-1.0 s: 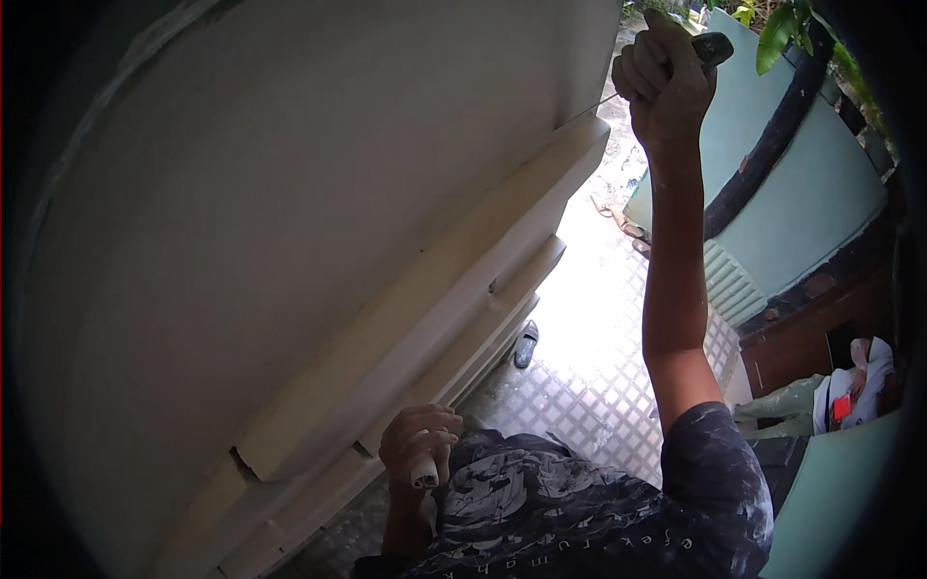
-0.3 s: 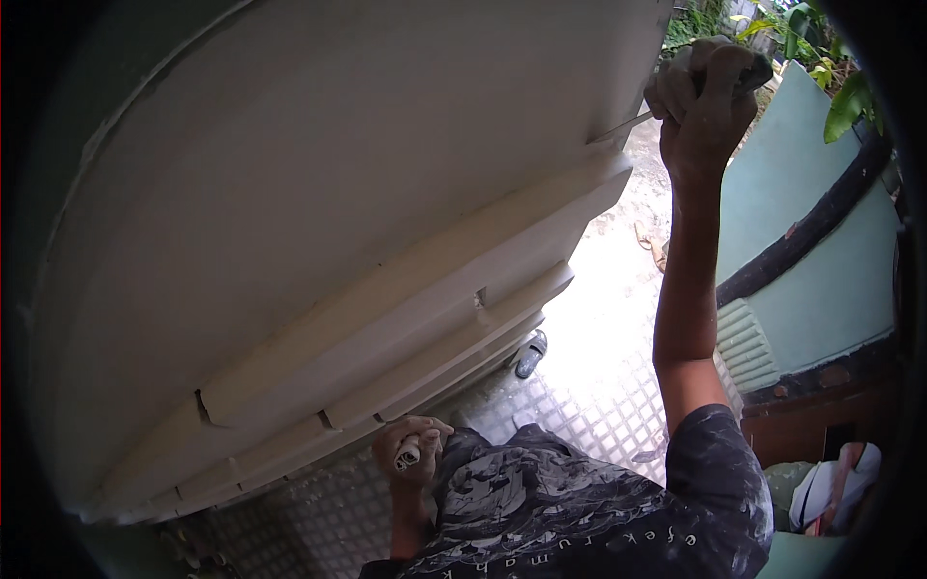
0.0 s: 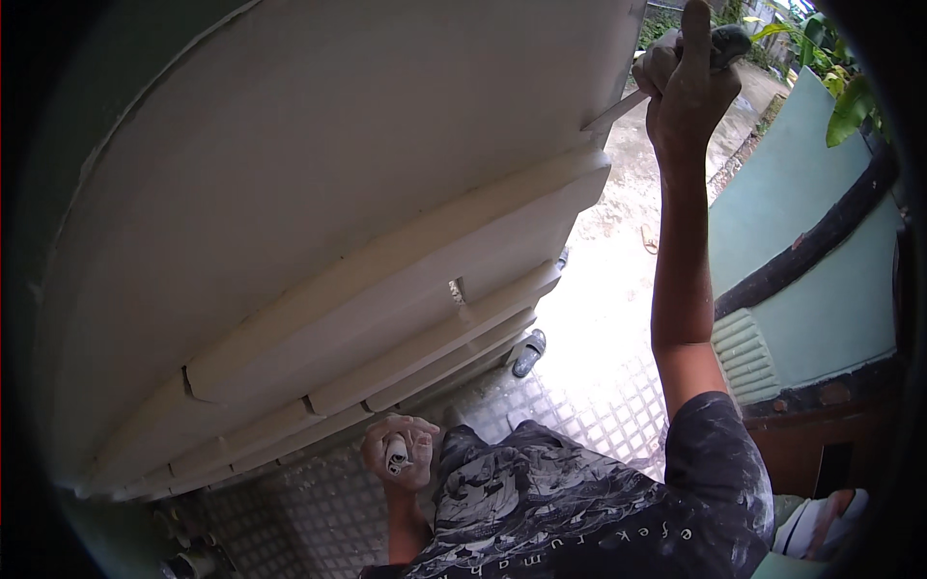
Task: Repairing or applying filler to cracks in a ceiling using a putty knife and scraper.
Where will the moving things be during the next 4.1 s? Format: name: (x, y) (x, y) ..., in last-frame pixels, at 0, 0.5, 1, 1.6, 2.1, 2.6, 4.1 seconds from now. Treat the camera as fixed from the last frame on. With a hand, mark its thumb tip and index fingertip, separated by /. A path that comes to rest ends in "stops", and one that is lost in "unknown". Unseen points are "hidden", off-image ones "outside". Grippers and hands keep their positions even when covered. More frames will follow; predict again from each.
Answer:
dark-handled putty knife: (672, 75) (682, 84) (669, 92) (688, 293) (675, 369) (666, 367) (605, 343)
rolled sandpaper: (397, 453) (355, 464) (319, 397) (404, 366) (593, 242) (429, 320) (247, 435)
left hand: (422, 432)/(403, 420) (361, 427)/(361, 418) (315, 362)/(278, 324) (385, 346)/(358, 281) (584, 232)/(601, 168) (410, 297)/(396, 243) (245, 433)/(195, 407)
right hand: outside/(678, 55) (679, 19)/(684, 67) (672, 41)/(683, 70) (698, 260)/(703, 281) (677, 344)/(682, 356) (662, 342)/(670, 352) (592, 319)/(605, 330)

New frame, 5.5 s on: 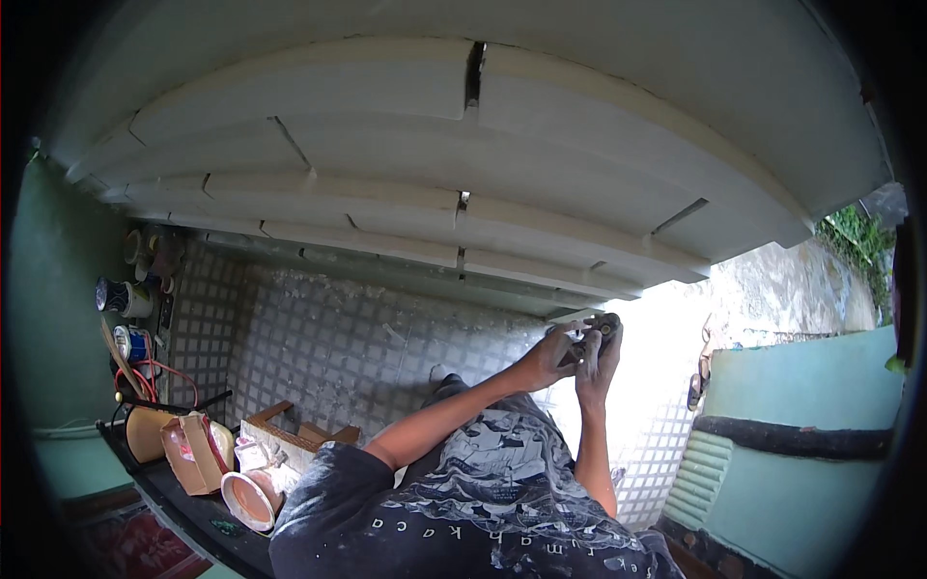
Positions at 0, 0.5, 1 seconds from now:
dark-handled putty knife: (591, 324) (543, 299) (466, 299)
rolled sandpaper: (574, 349) (557, 339) (705, 288)
left hand: (581, 366)/(583, 330) (554, 328)/(557, 320) (477, 293)/(477, 292)
right hand: (595, 330)/(598, 318) (552, 358)/(565, 341) (696, 305)/(712, 283)

